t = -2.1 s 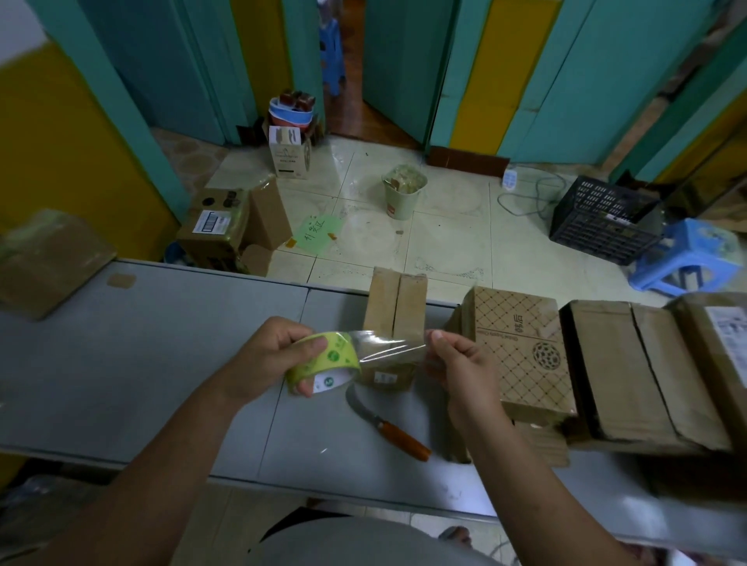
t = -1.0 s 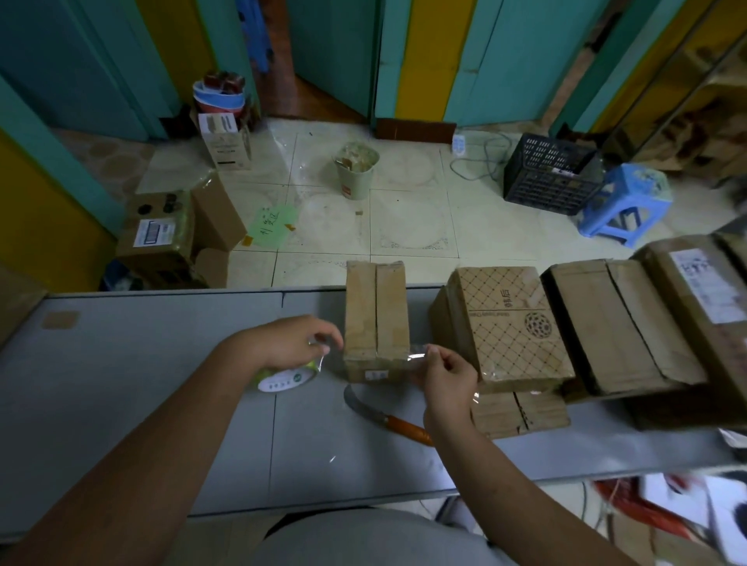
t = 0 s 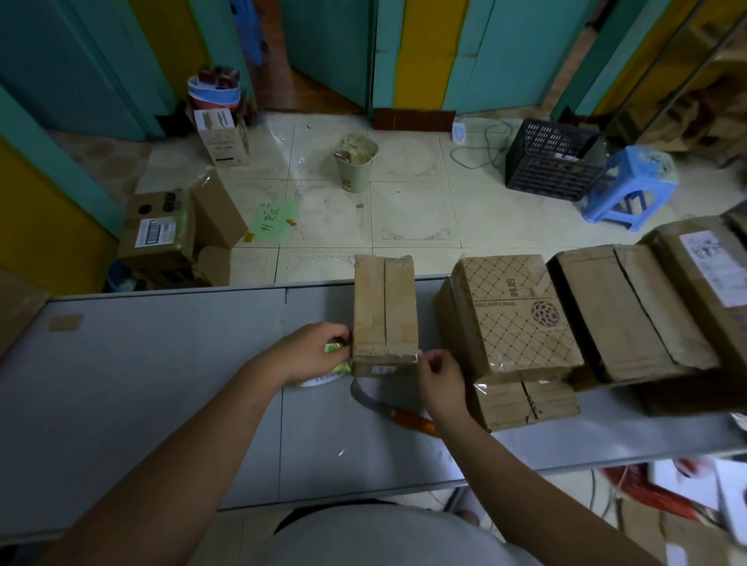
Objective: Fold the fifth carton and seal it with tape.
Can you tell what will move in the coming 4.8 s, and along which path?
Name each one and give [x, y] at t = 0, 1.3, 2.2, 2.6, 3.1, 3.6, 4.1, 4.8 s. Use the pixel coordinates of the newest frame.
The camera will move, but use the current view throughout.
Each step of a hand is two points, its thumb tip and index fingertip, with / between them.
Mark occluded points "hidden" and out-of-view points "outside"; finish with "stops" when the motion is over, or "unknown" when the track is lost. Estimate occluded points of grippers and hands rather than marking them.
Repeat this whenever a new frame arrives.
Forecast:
small cardboard carton: [385, 313] [348, 318] stops
roll of clear tape: [321, 366] [335, 408] [325, 419] [320, 416] [314, 415] [307, 413] [301, 393] [277, 403]
curved knife with wooden handle: [393, 413] [415, 412] [376, 395] [363, 381] [383, 403] [393, 428] [400, 427] [400, 427]
left hand: [356, 349]/[356, 349] [358, 381]/[353, 365] [353, 383]/[341, 326] [351, 384]/[348, 324] [347, 381]/[348, 323] [346, 385]/[351, 321] [327, 384]/[328, 331] [318, 370]/[318, 357]
right hand: [419, 352]/[419, 360] [421, 426]/[415, 415] [376, 405]/[379, 404] [362, 385]/[364, 389] [382, 407]/[391, 416] [400, 435]/[395, 420] [380, 347]/[369, 330] [387, 344]/[376, 325]

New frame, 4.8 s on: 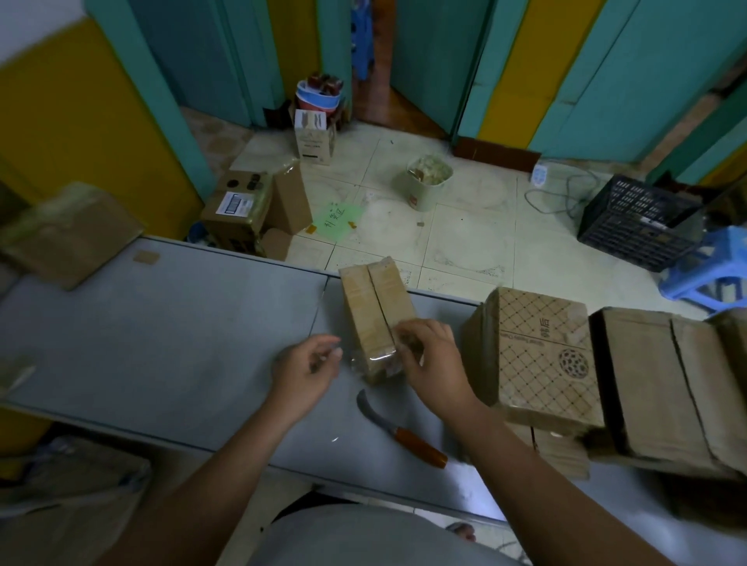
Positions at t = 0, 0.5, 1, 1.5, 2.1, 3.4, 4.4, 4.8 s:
left hand: [336, 354]/[339, 342] [364, 363]/[365, 350] [363, 361]/[371, 382] [389, 357]/[387, 349] [379, 361]/[381, 348] [359, 356]/[356, 356] [361, 359]/[362, 357] [362, 361]/[362, 357]
right hand: [405, 348]/[399, 327] [416, 357]/[410, 331] [416, 357]/[410, 331] [416, 361]/[407, 334] [422, 363]/[423, 344] [420, 365]/[420, 351] [412, 358]/[413, 359] [414, 357]/[414, 363]

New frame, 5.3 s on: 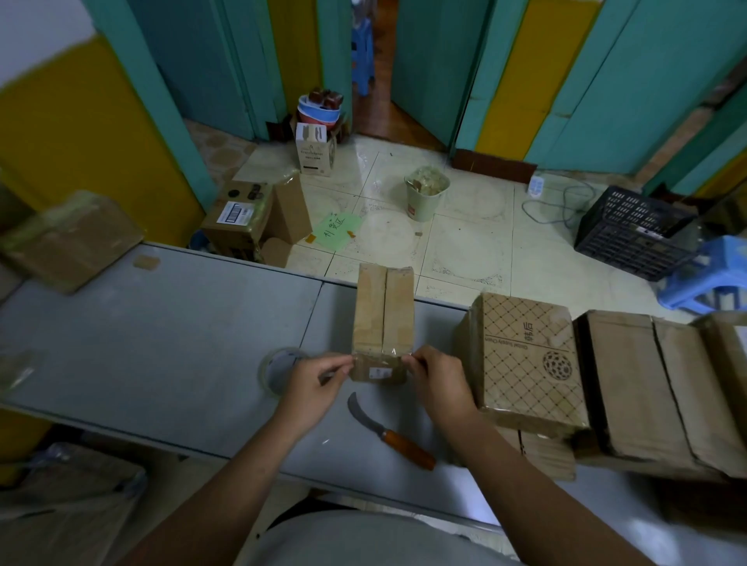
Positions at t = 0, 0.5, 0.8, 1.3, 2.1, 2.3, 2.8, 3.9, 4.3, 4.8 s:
small cardboard carton: [383, 321] [382, 322] [380, 321] [381, 320] [385, 316] [396, 310] [411, 308] [405, 320] [400, 325] [400, 328]
left hand: [348, 369]/[357, 356] [350, 369]/[354, 357] [355, 364]/[354, 360] [357, 355]/[351, 357] [381, 338]/[353, 307] [405, 338]/[366, 293] [402, 349]/[382, 278] [382, 326]/[381, 305] [373, 337]/[366, 323] [311, 381]/[301, 375]
right hand: [411, 356]/[411, 361] [412, 357]/[410, 360] [408, 357]/[407, 361] [406, 356]/[408, 353] [403, 361]/[400, 337] [400, 365]/[392, 349] [430, 346]/[429, 341] [381, 350]/[423, 319] [376, 362]/[414, 318] [375, 363]/[407, 312]

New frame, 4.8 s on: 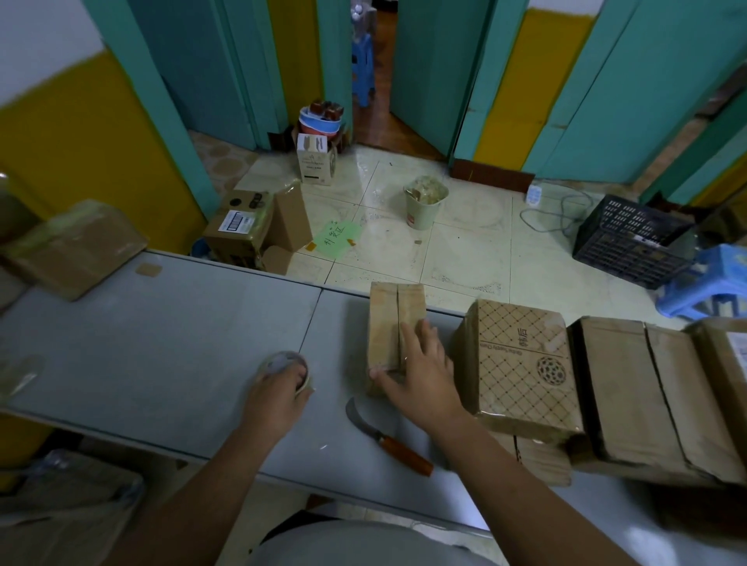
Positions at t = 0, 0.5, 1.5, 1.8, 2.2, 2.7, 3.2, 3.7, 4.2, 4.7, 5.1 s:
roll of clear tape: [284, 375] [344, 340] [365, 372] [354, 374] [338, 377] [317, 382] [311, 373] [314, 375] [321, 380] [325, 392] [327, 394]
left hand: [309, 387]/[300, 381] [356, 371]/[356, 353] [376, 380]/[361, 389] [382, 370]/[341, 387] [358, 368]/[333, 390] [357, 365]/[362, 363] [347, 364]/[356, 367] [353, 367]/[358, 364] [355, 368]/[357, 366] stops
right hand: [372, 368]/[404, 318] [357, 364]/[360, 318] [417, 346]/[409, 352] [434, 354]/[424, 357] [445, 352]/[441, 353] [436, 354]/[430, 357] [425, 374]/[425, 372] [422, 374]/[422, 377] [423, 371]/[432, 376] [427, 362]/[411, 370] [375, 457]/[394, 424]

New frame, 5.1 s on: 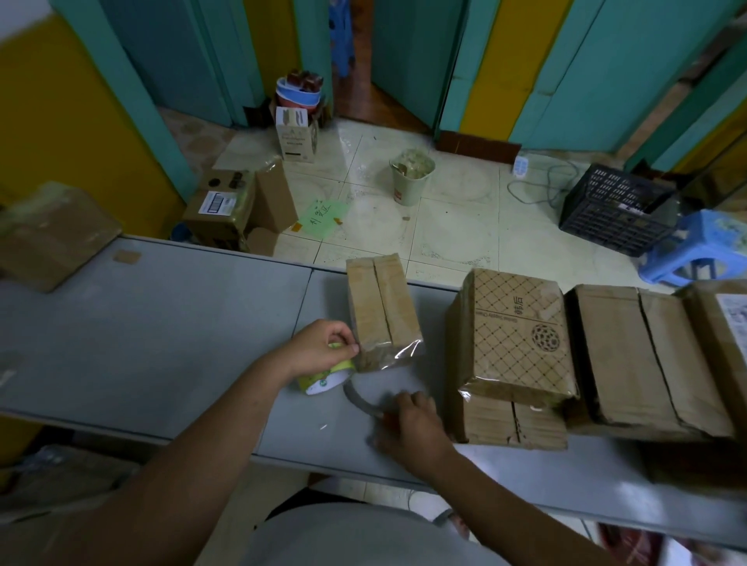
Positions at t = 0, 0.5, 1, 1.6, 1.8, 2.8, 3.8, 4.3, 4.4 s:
roll of clear tape: [326, 375] [319, 377] [319, 379] [314, 386] [315, 389] [306, 384] [307, 383] [299, 381] [296, 380]
curved knife with wooden handle: [383, 417] [417, 420] [384, 320] [389, 317] [388, 320] [360, 361] [383, 424] stops
left hand: [357, 349]/[355, 349] [358, 348]/[356, 339] [359, 346]/[345, 341] [347, 354]/[346, 355] [351, 357]/[354, 310] [350, 371]/[370, 315] [354, 369]/[373, 310] [336, 359]/[348, 302] [322, 359]/[338, 307]
right hand: [375, 434]/[393, 400] [416, 428]/[415, 430] [386, 324]/[387, 321] [392, 320]/[389, 306] [393, 324]/[390, 303] [368, 357]/[375, 381] [384, 426]/[392, 406] [396, 334]/[390, 323] [397, 331]/[390, 321]

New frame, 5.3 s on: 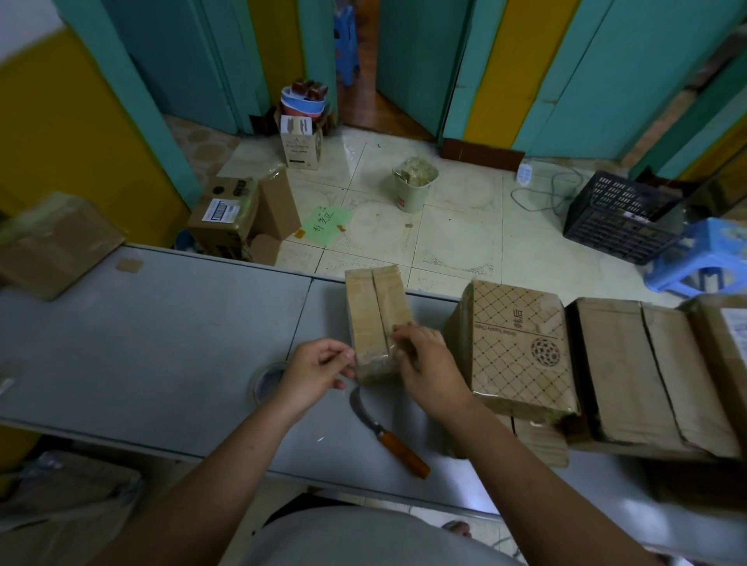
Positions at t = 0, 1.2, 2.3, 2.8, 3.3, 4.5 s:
left hand: [347, 356]/[353, 357] [356, 357]/[355, 338] [354, 366]/[341, 368] [340, 364]/[333, 373] [340, 368]/[335, 373] [336, 363]/[335, 367]
right hand: [402, 352]/[395, 330] [389, 373]/[390, 339] [397, 369]/[401, 343] [404, 375]/[404, 365] [404, 369]/[402, 373] [412, 364]/[409, 353]

